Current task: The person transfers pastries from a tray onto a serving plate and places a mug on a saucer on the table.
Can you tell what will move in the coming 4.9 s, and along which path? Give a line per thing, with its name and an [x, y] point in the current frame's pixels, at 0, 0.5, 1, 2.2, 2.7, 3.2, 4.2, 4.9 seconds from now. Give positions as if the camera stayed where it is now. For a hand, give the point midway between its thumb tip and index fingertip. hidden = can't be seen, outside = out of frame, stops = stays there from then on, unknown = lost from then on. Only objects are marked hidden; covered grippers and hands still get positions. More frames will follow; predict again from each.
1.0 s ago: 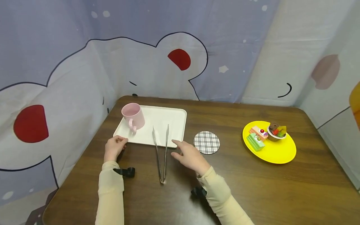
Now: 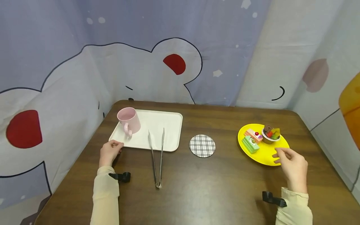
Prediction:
pink mug: [129, 121] [129, 121] [129, 121] [129, 121] [129, 121] [129, 119] [144, 113] [163, 113]
left hand: [121, 145] [121, 144] [121, 144] [127, 128] [128, 127] [128, 124] [140, 120] [158, 121]
right hand: [273, 148] [286, 158] [282, 159] [279, 160] stops

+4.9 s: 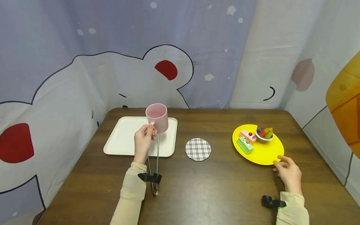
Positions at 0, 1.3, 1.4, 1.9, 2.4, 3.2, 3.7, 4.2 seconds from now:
pink mug: [157, 118] [198, 136] [199, 137] [202, 139] stops
left hand: [152, 126] [189, 141] [191, 142] [193, 145] [190, 147] [190, 147] [185, 148] [182, 148]

